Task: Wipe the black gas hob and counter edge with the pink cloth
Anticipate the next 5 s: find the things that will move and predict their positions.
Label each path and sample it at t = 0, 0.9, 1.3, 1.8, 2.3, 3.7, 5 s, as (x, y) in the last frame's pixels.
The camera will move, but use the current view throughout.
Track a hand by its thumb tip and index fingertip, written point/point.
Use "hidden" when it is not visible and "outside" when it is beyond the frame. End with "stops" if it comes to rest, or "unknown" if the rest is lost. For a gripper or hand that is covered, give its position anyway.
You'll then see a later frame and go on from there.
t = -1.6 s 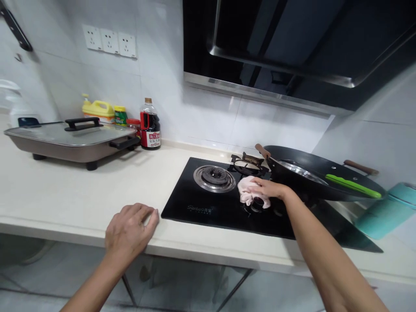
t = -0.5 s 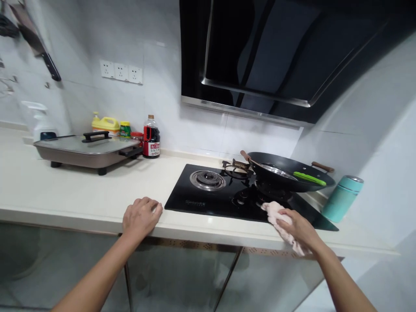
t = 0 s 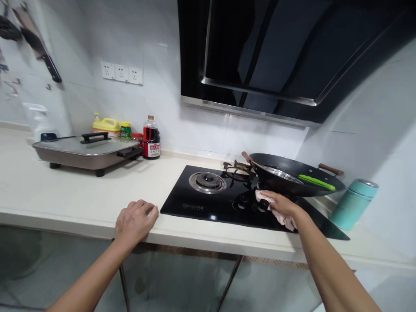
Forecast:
pink cloth: (276, 210) (272, 233) (191, 224) (288, 245) (225, 236) (241, 245) (212, 242)
left hand: (154, 208)/(153, 213) (155, 207)/(154, 213) (154, 206)/(153, 212) (153, 208)/(153, 214) (156, 207)/(155, 213) (253, 260)/(255, 246) (216, 259)/(218, 234)
right hand: (269, 203)/(261, 193) (266, 225)/(264, 213) (177, 234)/(177, 214) (288, 239)/(293, 230) (214, 233)/(224, 223) (264, 227)/(263, 226) (260, 226)/(259, 227)

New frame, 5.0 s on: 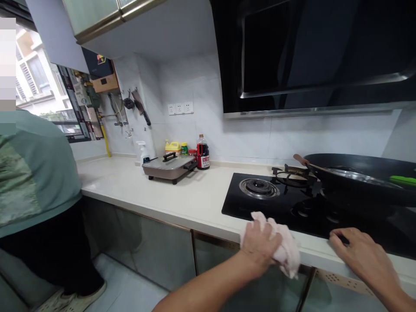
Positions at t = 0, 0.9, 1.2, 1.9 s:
pink cloth: (274, 243) (218, 214) (233, 207) (245, 201)
left hand: (282, 260)/(280, 235) (211, 206)/(216, 198) (237, 206)/(233, 191) (263, 202)/(251, 193)

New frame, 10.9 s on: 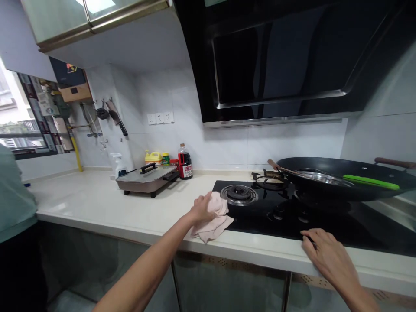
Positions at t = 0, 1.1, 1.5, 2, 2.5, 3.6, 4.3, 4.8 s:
pink cloth: (214, 217) (251, 211) (266, 206) (265, 235) (259, 238) (360, 242) (217, 241) (303, 258)
left hand: (217, 215)/(212, 196) (253, 208)/(259, 201) (274, 206)/(277, 204) (273, 243)/(278, 234) (198, 217)/(200, 213) (197, 216)/(196, 221) stops
right hand: (306, 239)/(301, 234) (319, 236)/(318, 235) (320, 236)/(316, 235) (319, 238)/(315, 235) (278, 226)/(275, 218) (349, 230)/(357, 225) (208, 265)/(204, 240) (307, 275)/(300, 258)

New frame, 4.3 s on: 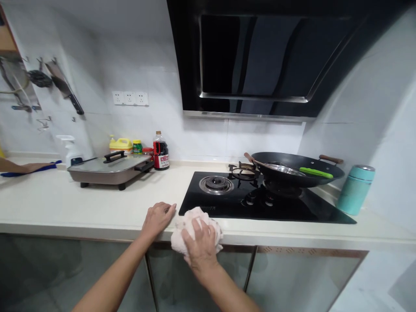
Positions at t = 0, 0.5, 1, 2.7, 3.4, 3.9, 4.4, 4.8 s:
pink cloth: (195, 231) (267, 236) (282, 235) (323, 218) (296, 228) (284, 208) (257, 192) (232, 196)
right hand: (186, 254)/(182, 231) (269, 248)/(265, 236) (280, 249)/(274, 228) (311, 203)/(317, 196) (291, 217)/(287, 209) (271, 192)/(273, 194) (249, 189)/(252, 188) (225, 198)/(224, 192)

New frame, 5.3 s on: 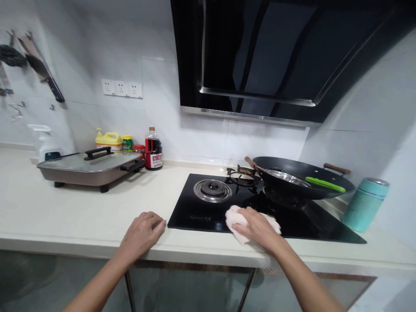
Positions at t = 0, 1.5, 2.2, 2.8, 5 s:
pink cloth: (246, 224) (211, 240) (291, 234) (207, 237) (199, 254)
left hand: (165, 221)/(164, 227) (189, 220)/(193, 225) (196, 223)/(197, 225) (191, 218)/(194, 219) (204, 280)/(201, 240)
right hand: (236, 225)/(236, 214) (198, 243)/(199, 232) (281, 228)/(286, 225) (191, 242)/(191, 223) unknown

